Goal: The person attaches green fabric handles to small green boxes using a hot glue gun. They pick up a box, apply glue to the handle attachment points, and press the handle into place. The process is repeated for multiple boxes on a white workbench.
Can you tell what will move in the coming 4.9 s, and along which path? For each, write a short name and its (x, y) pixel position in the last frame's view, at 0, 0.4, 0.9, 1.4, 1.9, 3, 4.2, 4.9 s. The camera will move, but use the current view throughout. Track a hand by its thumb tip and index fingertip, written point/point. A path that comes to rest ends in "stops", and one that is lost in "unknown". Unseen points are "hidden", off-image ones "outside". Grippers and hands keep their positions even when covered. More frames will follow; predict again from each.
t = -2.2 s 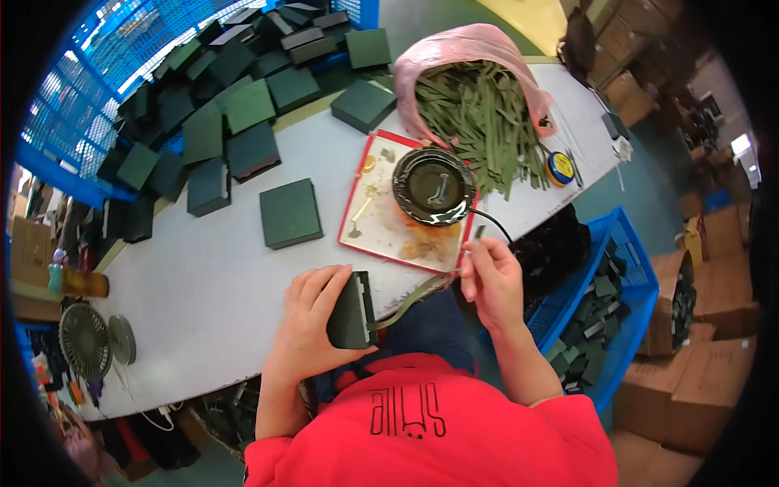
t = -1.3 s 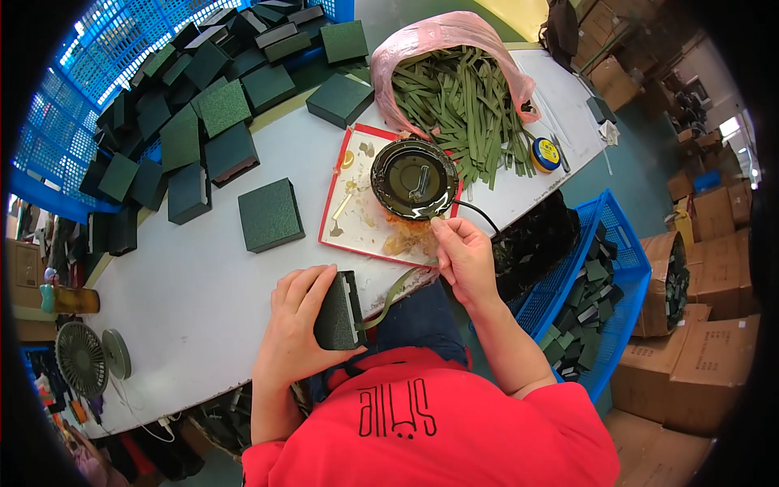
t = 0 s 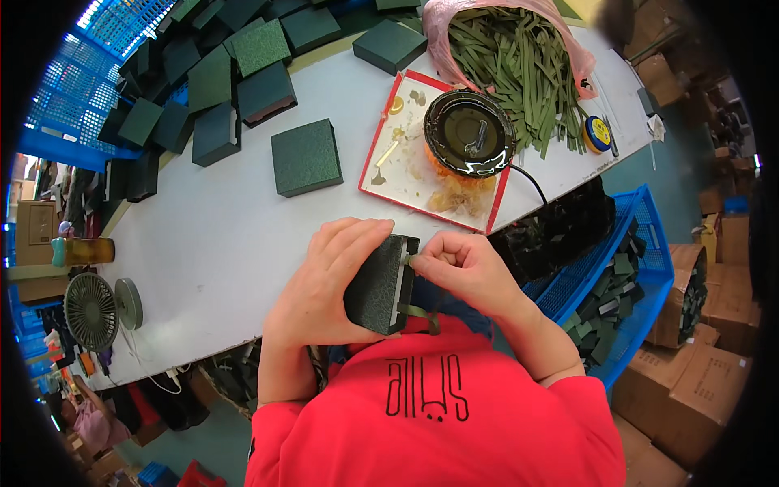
small dark green box: (380, 285) (381, 289) (376, 289) (382, 287) (319, 250) (287, 241) (336, 240) (338, 241)
green fabric handle strip: (432, 319) (435, 320) (425, 308) (427, 301) (396, 225) (287, 234) (349, 235) (350, 235)
green fabric handle strip: hidden hidden hidden hidden hidden hidden (497, 250) (496, 233)
left hand: (388, 320)/(392, 227) (387, 323)/(394, 233) (382, 322)/(389, 236) (387, 321)/(395, 235) (335, 283)/(315, 210) (310, 288)/(306, 249) (353, 271)/(340, 212) (353, 272)/(340, 212)
right hand: (416, 262)/(421, 272) (414, 265)/(422, 276) (416, 262)/(419, 276) (412, 253)/(408, 261) (535, 204)/(523, 218) (553, 164)/(552, 156) (504, 181)/(496, 191) (500, 178)/(499, 192)

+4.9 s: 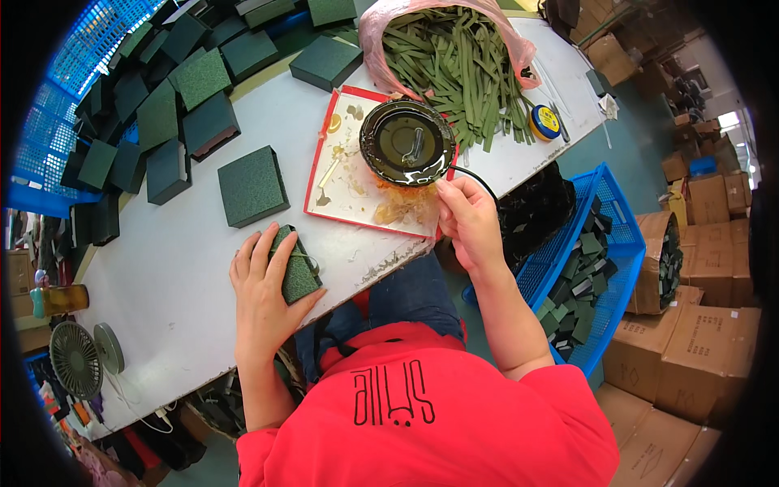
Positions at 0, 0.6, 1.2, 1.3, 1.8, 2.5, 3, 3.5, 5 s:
small dark green box: (292, 265) (312, 286) (319, 294) (322, 293) (294, 278) (303, 288) (324, 298) (315, 292) (315, 291)
green fabric handle strip: (303, 258) (328, 269) (336, 274) (338, 274) (306, 261) (313, 272) (334, 281) (320, 276) (317, 277)
green fabric handle strip: (446, 237) (359, 294) (365, 303) (368, 303) (361, 282) (390, 270) (392, 242) stops
left hand: (311, 293)/(290, 238) (340, 322)/(322, 246) (346, 327)/(334, 256) (346, 325)/(337, 258) (333, 308)/(299, 239) (338, 322)/(307, 253) (350, 329)/(329, 259) (349, 324)/(313, 253) (340, 325)/(313, 260)
right hand: (443, 182)/(444, 196) (361, 296)/(370, 304) (350, 308)/(370, 317) (350, 308)/(369, 315) (377, 306)/(374, 314) (386, 297)/(392, 304) (358, 308)/(371, 309) (364, 296)/(355, 314) (434, 185)/(423, 196)

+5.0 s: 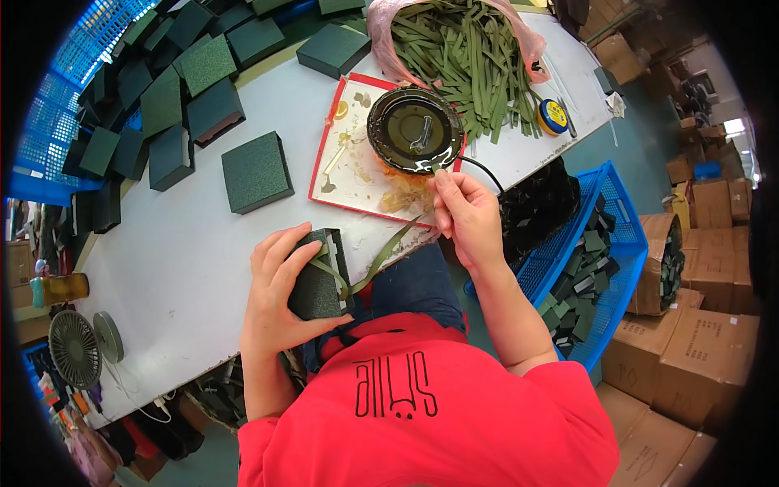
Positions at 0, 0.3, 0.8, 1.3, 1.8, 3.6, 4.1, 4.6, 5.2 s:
small dark green box: (319, 278) (319, 278) (323, 284) (332, 298) (341, 302) (164, 302) stops
small dark green box: (257, 173) (257, 173) (257, 173) (257, 173) (257, 173) (257, 173) (273, 189) (281, 215) (281, 215)
green fabric handle strip: (321, 264) (322, 264) (326, 273) (332, 286) (347, 284) hidden (153, 240) stops
green fabric handle strip: (399, 236) (402, 238) (389, 293) (389, 319) (387, 305) (176, 226) stops
left hand: (343, 314)/(317, 246) (343, 314)/(318, 245) (349, 324)/(329, 250) (352, 340)/(344, 261) (354, 334)/(350, 261) (190, 259)/(149, 227) (287, 220)/(259, 153) (294, 247)/(264, 177) unknown
right hand: (442, 173)/(430, 184) (439, 173)/(429, 187) (406, 237)/(403, 249) (367, 266)/(377, 279) (365, 268)/(381, 281) (503, 138)/(508, 140) (479, 145)/(473, 132) (475, 144)/(479, 137) (495, 137)/(494, 126)

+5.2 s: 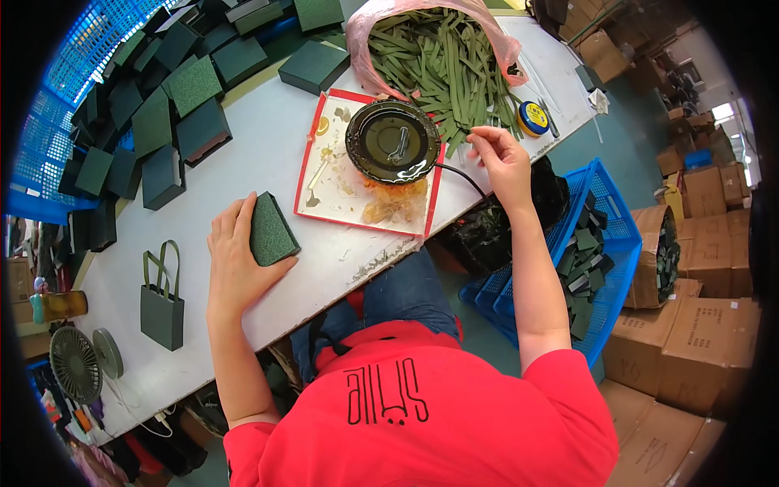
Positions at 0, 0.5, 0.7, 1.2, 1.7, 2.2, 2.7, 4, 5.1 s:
small dark green box: (269, 230) (269, 230) (269, 230) (269, 231) (268, 231) (269, 232) (283, 256) (309, 278) (272, 288)
green fabric handle strip: (456, 142) (456, 142) (456, 143) (431, 198) (424, 211) (416, 217) (378, 264) (361, 311) (375, 266)
right hand: (475, 143)/(474, 132) (473, 151)/(466, 143) (475, 146)/(473, 141) (460, 212)/(451, 205) (429, 182)/(424, 191) (425, 176)/(428, 189) (390, 259)/(395, 262) (353, 289)/(353, 295) (456, 211)/(438, 202)

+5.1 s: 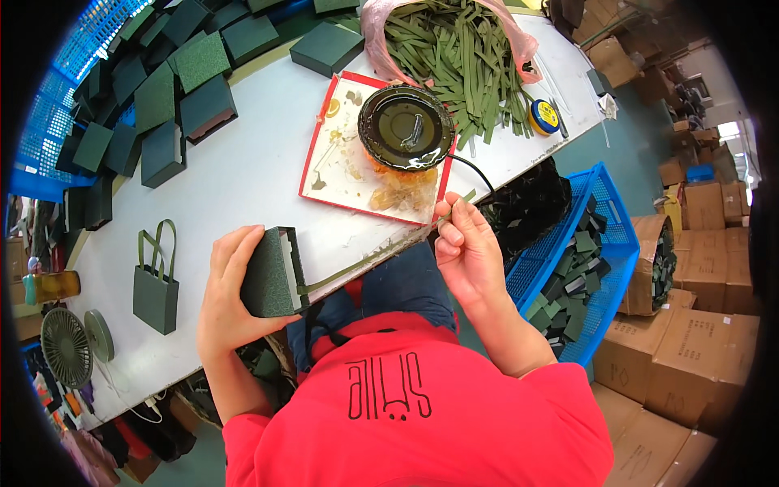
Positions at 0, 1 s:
right hand: (465, 203)/(447, 193) (437, 166)/(428, 181)

